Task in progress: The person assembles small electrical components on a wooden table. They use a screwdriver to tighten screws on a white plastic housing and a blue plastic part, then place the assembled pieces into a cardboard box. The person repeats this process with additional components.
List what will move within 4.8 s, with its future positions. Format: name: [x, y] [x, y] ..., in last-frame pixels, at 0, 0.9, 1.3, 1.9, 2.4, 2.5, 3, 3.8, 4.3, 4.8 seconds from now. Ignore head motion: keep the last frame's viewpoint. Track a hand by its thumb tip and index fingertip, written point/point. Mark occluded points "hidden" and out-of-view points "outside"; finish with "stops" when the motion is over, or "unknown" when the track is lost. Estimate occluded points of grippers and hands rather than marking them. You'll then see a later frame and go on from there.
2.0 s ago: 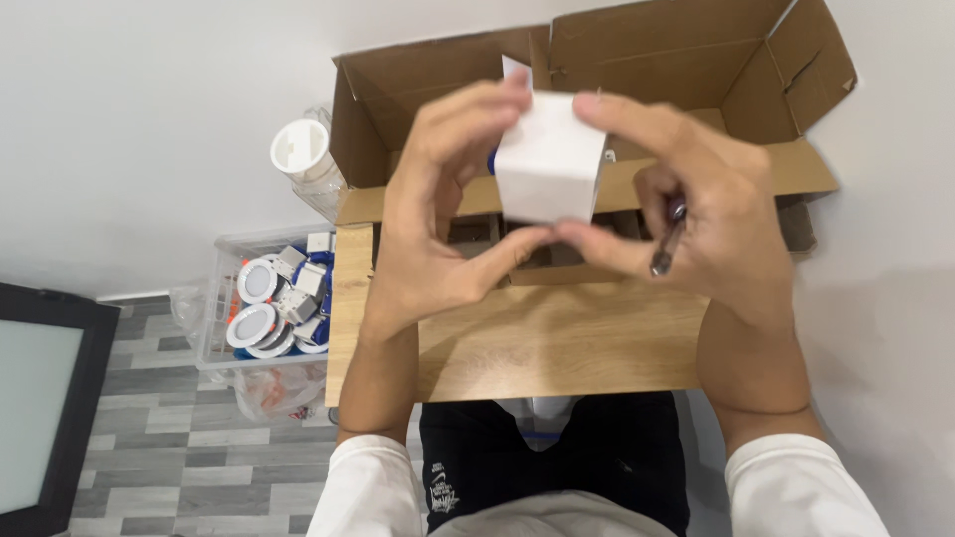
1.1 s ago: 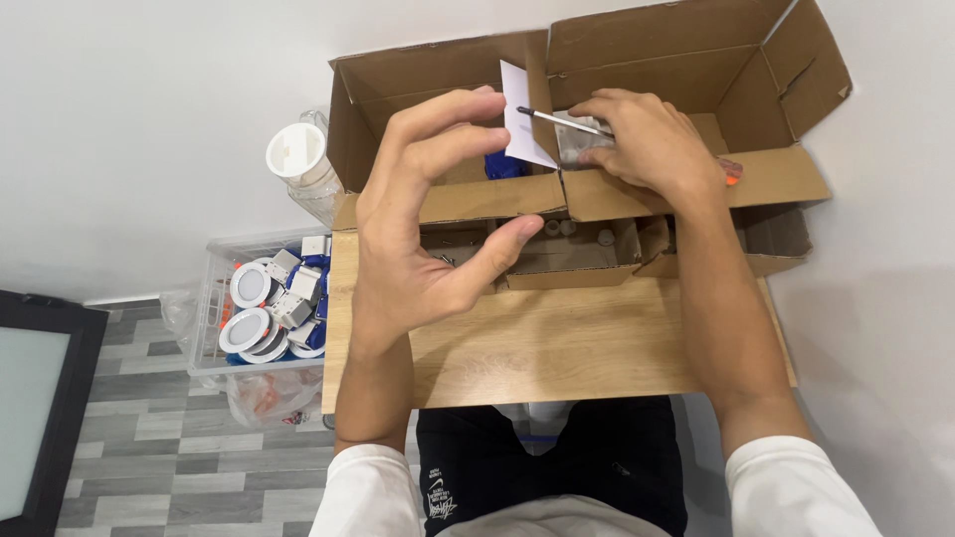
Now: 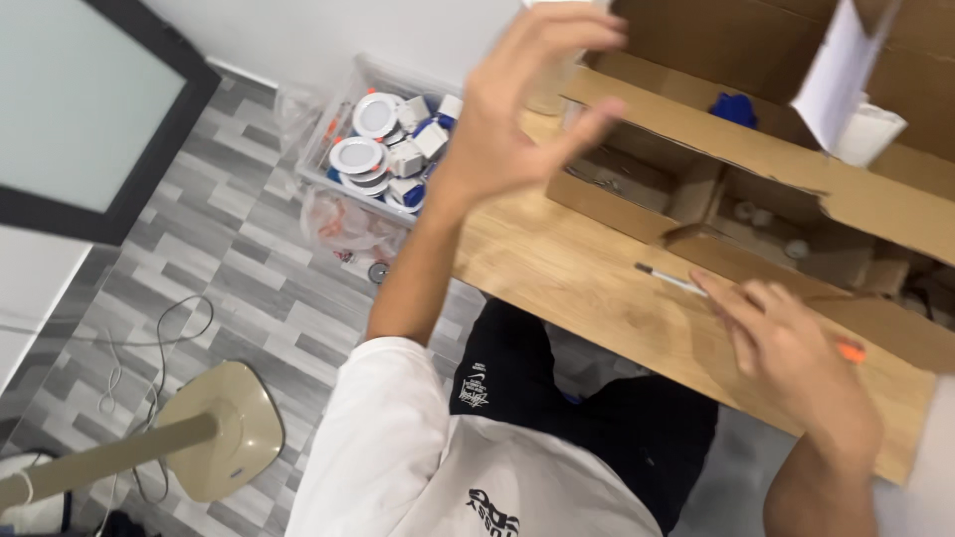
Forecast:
orange-handled screwdriver: [749, 310] [815, 362] [824, 359] [836, 379] [838, 365] [843, 363] [836, 364] stops
white housing with blue part: hidden [408, 158] [393, 155] [602, 284] [719, 336] [721, 336] [709, 335] [695, 336] stops
left hand: [621, 100]/[614, 41] [413, 173]/[394, 147] [401, 162]/[381, 137] [611, 310]/[605, 257] [725, 365]/[742, 323] [725, 367]/[741, 325] [715, 344]/[738, 329] [721, 363]/[731, 333] [720, 364]/[725, 333] [720, 364]/[721, 331]
right hand: [736, 321]/[698, 272] [796, 343]/[773, 327] [798, 343]/[797, 326] [810, 370]/[829, 360] [832, 363]/[842, 354] [832, 363]/[837, 356] [820, 358]/[824, 351] [682, 358]/[730, 306] stops

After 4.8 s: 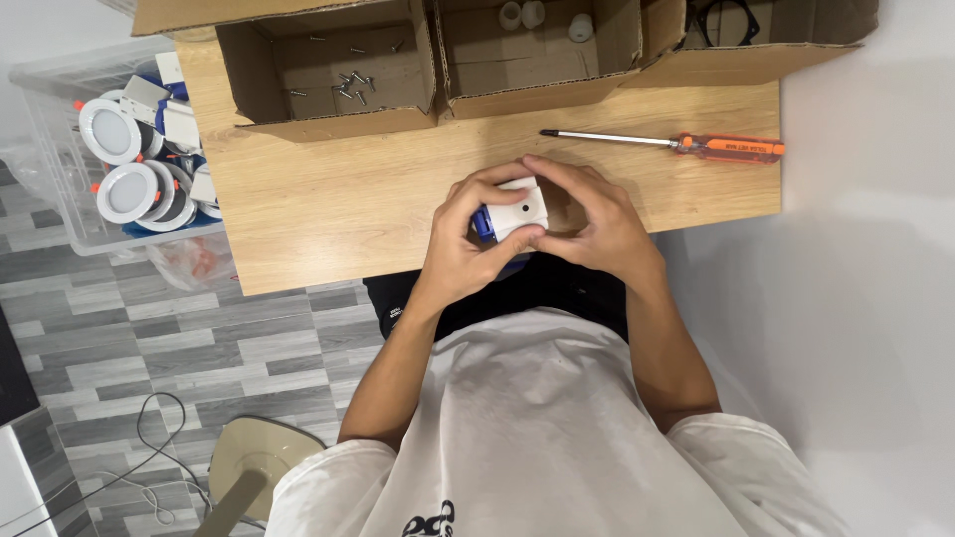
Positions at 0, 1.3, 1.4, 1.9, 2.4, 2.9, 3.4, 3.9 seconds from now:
orange-handled screwdriver: [662, 143] [662, 143] [662, 143] [662, 143] [662, 143] [662, 143] [666, 141] [654, 184]
white housing with blue part: [510, 212] [509, 208] [510, 207] [515, 207] [511, 208] [522, 215] [466, 198] [471, 207]
small white round cap: [525, 207] [525, 206] [523, 205] [518, 199] [486, 37] [551, 44] stops
left hand: [544, 233]/[526, 199] [540, 227]/[499, 176] [536, 227]/[535, 182] [519, 203]/[541, 203] [507, 81]/[492, 85] [539, 229]/[544, 220] [475, 238]/[472, 183] [505, 231]/[466, 187]
right hand: [524, 230]/[531, 158] [523, 229]/[528, 161] [523, 230]/[531, 163] [520, 234]/[529, 164] [521, 240]/[529, 168] [554, 237]/[571, 156] [697, 167]/[708, 139] [707, 200]/[731, 183]

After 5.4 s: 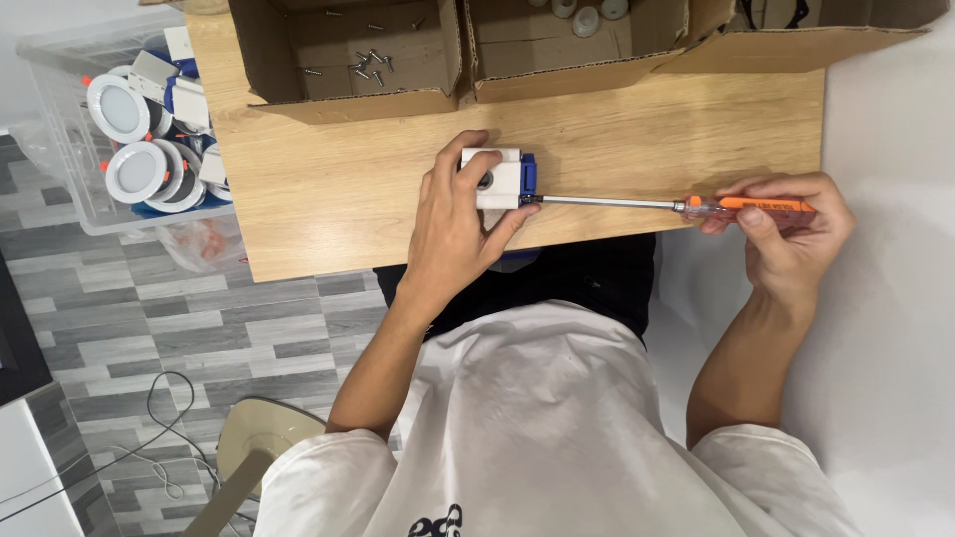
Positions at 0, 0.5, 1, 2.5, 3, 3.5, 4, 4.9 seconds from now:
left hand: [536, 206]/[497, 154] [536, 205]/[496, 154] [536, 206]/[499, 156] [518, 215]/[497, 154] [517, 216]/[496, 154] [518, 215]/[497, 153] [515, 214]/[496, 154] [523, 205]/[498, 145]
right hand: [745, 211]/[758, 194] [753, 198]/[735, 197] [728, 213]/[731, 198] [731, 201]/[731, 187] [741, 200]/[725, 185] [719, 224]/[747, 205] [728, 212]/[731, 201] [720, 233]/[752, 202]

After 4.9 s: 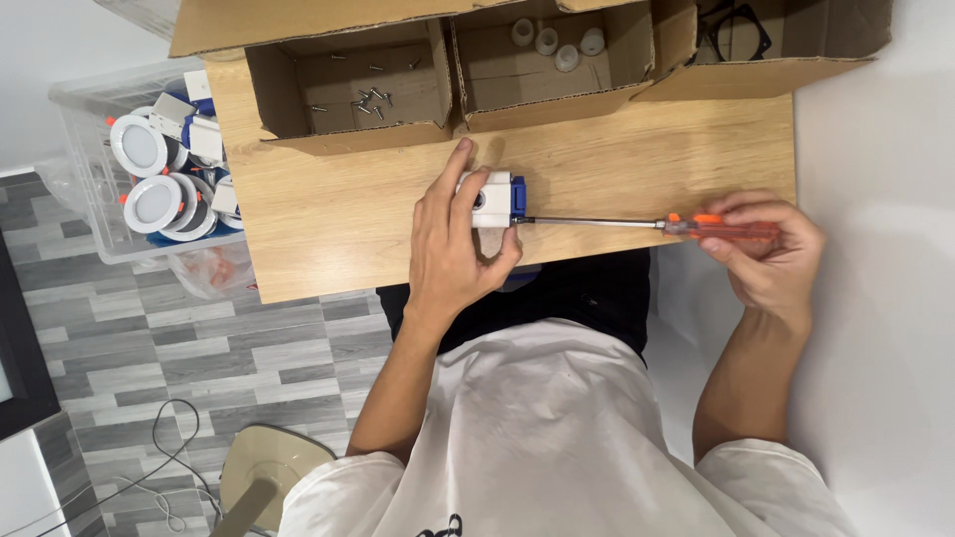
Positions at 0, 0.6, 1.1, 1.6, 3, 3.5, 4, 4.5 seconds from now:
orange-handled screwdriver: [652, 224] [656, 226] [653, 224] [653, 223] [664, 230] [679, 237] [689, 227] [673, 215]
left hand: [512, 226]/[486, 172] [511, 224]/[487, 175] [511, 225]/[487, 177] [515, 225]/[488, 176] [526, 250]/[510, 212] [448, 184]/[456, 179] [519, 244]/[496, 175] [499, 229]/[501, 205]
right hand: [701, 248]/[729, 218] [717, 237]/[740, 207] [717, 214]/[717, 209] [737, 207]/[707, 207] [729, 250]/[749, 248] [752, 254]/[769, 251] [758, 242]/[778, 227] [765, 236]/[771, 218]

